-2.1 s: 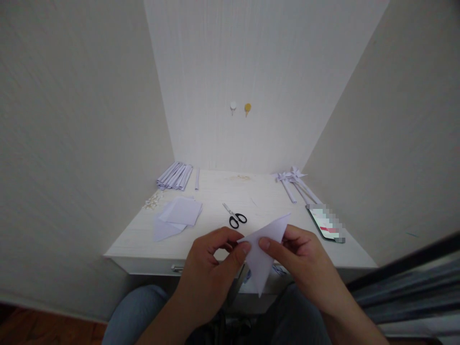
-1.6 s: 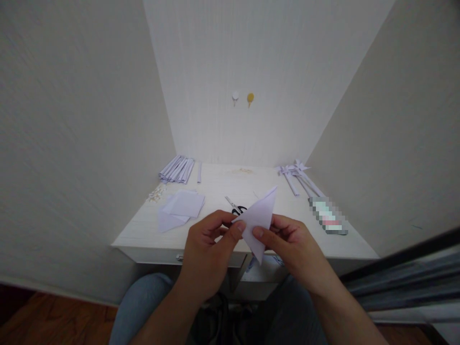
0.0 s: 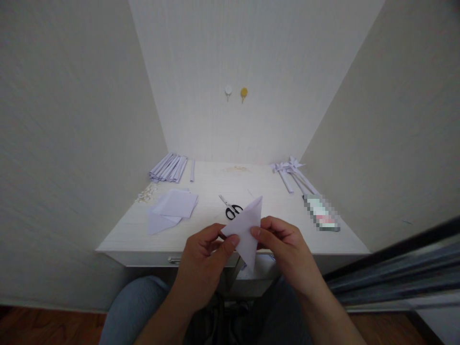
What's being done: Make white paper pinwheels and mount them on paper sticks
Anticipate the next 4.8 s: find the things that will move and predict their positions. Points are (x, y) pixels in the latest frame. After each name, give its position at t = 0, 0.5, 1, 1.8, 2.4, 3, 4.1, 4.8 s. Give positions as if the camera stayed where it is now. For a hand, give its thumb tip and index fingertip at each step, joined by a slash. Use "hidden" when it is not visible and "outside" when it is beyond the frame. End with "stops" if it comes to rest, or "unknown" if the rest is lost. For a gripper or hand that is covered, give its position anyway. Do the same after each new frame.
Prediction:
creased white paper square: (245, 229) (246, 248) (244, 250) (239, 231) (230, 231) (237, 251) (241, 231) (239, 231)
left hand: (240, 236)/(242, 240) (241, 248)/(242, 251) (239, 249)/(238, 252) (236, 233)/(232, 240) (230, 226)/(227, 237) (241, 245)/(237, 255) (237, 244)/(234, 255) (231, 243)/(232, 244)
right hand: (251, 228)/(252, 237) (252, 226)/(251, 232) (261, 212)/(256, 219) (241, 234)/(241, 246) (240, 253)/(244, 266) (241, 239)/(244, 245) (245, 235)/(247, 243) (261, 232)/(256, 229)

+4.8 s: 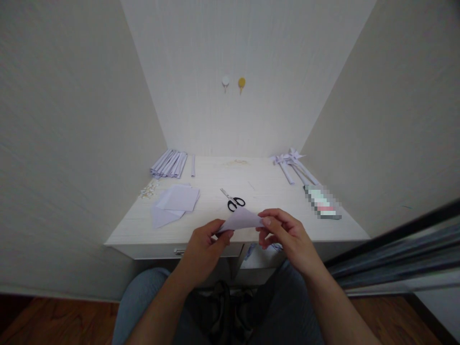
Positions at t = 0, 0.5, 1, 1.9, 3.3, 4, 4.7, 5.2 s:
creased white paper square: (241, 220) (245, 232) (246, 235) (245, 243) (242, 257) (245, 253) (236, 241) (239, 243)
left hand: (233, 232)/(235, 233) (233, 231)/(227, 211) (239, 231)/(240, 228) (224, 240)/(242, 232) (233, 245)/(237, 253) (227, 250)/(234, 237) (229, 238)/(229, 240) (231, 240)/(232, 235)
right hand: (262, 220)/(258, 218) (249, 231)/(248, 232) (245, 228)/(243, 232) (253, 229)/(248, 225) (248, 242)/(248, 244) (250, 235)/(252, 244) (239, 240)/(240, 243) (239, 234)/(240, 238)

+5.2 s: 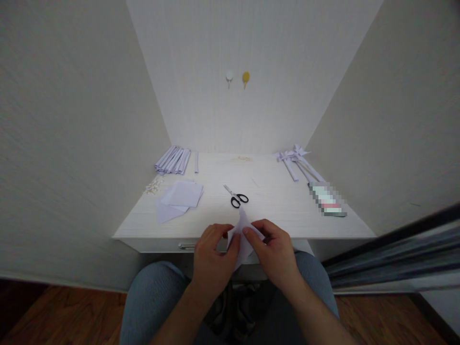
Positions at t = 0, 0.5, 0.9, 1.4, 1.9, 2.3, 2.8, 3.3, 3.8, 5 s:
creased white paper square: (243, 239) (230, 260) (210, 243) (206, 234) (203, 229) (211, 212) (224, 208) (225, 206) (208, 186) (223, 195)
black-handled scissors: (236, 197) (236, 197) (236, 197) (232, 201) (238, 197) (247, 242) (254, 226) (243, 223) (227, 276) (223, 276)
left hand: (235, 235)/(235, 231) (228, 248)/(229, 243) (209, 235)/(207, 236) (202, 230)/(198, 229) (201, 227)/(199, 227) (204, 211)/(202, 212) (216, 210)/(211, 212) (220, 221)/(222, 228) (201, 208)/(203, 225) (214, 215)/(217, 227)
right hand: (243, 229)/(244, 234) (235, 242)/(236, 247) (237, 197)/(240, 194) (241, 201)/(244, 198) (240, 200)/(242, 198) (244, 247)/(259, 249) (240, 232)/(247, 236) (237, 221)/(246, 228) (225, 294)/(236, 292) (221, 294)/(237, 289)

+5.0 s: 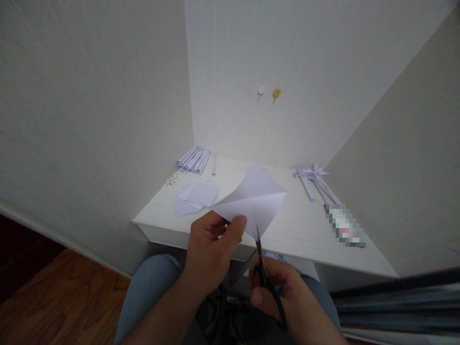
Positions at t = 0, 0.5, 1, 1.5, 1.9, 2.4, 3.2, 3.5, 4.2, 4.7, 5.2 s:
creased white paper square: (253, 199) (253, 201) (255, 200) (255, 201) (254, 202) (254, 202) (254, 204) (253, 204) (251, 203) (252, 204) (259, 212)
left hand: (243, 217)/(244, 229) (251, 224)/(250, 239) (251, 223)/(251, 239) (251, 225)/(253, 238) (251, 226)/(252, 239) (250, 225)/(251, 239) (250, 227)/(252, 240) (249, 228)/(250, 241) (249, 227)/(247, 243) (251, 228)/(250, 242) (252, 235)/(251, 252)
right hand: (244, 294)/(253, 295) (246, 290)/(259, 293) (253, 294)/(263, 293) (250, 293)/(257, 289) (251, 297)/(256, 290) (252, 298)/(259, 293) (251, 295)/(256, 292) (252, 295)/(256, 297) (247, 295)/(251, 295) (246, 295)/(253, 296) (247, 292)/(252, 290)

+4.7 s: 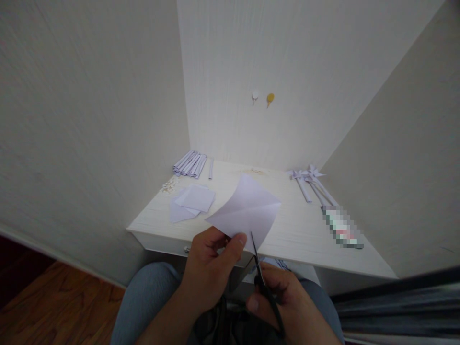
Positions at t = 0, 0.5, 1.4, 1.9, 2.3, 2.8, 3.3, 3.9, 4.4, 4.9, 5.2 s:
creased white paper square: (246, 210) (253, 217) (255, 220) (255, 220) (247, 213) (258, 249) (265, 232) (240, 203) (243, 209) stops
black-handled scissors: (259, 275) (261, 273) (262, 269) (261, 268) (260, 286) (307, 247) (305, 249) (269, 276) (258, 283) (257, 277) (257, 278)
left hand: (244, 234)/(244, 249) (246, 241)/(246, 259) (247, 243)/(248, 260) (247, 242)/(246, 260) (240, 236)/(241, 250) (244, 257)/(250, 259) (264, 252)/(262, 251) (238, 221)/(237, 226) (241, 227)/(239, 233) stops
right hand: (240, 306)/(248, 306) (240, 302)/(247, 300) (241, 296)/(245, 297) (242, 293)/(246, 298) (250, 336)/(249, 325) (274, 250)/(277, 253) (274, 240)/(275, 243) (248, 289)/(259, 294) (235, 304)/(253, 309) (235, 297)/(246, 303) (235, 300)/(252, 305)

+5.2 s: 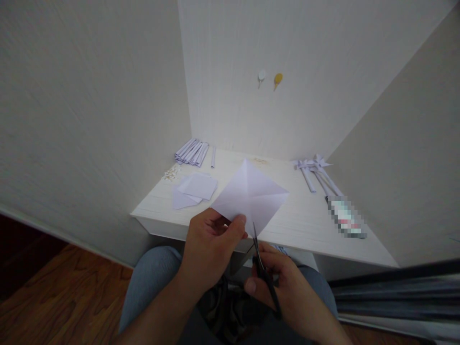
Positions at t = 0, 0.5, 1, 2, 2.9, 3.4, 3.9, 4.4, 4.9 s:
creased white paper square: (249, 196) (249, 197) (248, 196) (249, 197) (254, 207) (253, 207) (255, 208) (252, 207) (236, 213)
black-handled scissors: (259, 264) (260, 265) (261, 263) (260, 261) (260, 257) (260, 256) (261, 256) (260, 258) (292, 258)
left hand: (245, 216)/(244, 222) (245, 216)/(244, 224) (244, 216)/(244, 226) (244, 218)/(243, 233) (249, 225)/(246, 242) (249, 226)/(246, 243) (250, 228)/(247, 242) (251, 228)/(248, 242) (227, 224)/(228, 232)
right hand: (237, 283)/(254, 288) (238, 285)/(255, 290) (240, 281)/(245, 288) (241, 281)/(248, 286) (242, 272)/(247, 280) (242, 272)/(247, 281) (241, 271)/(247, 280) (241, 273)/(245, 280) (267, 269)/(274, 279)

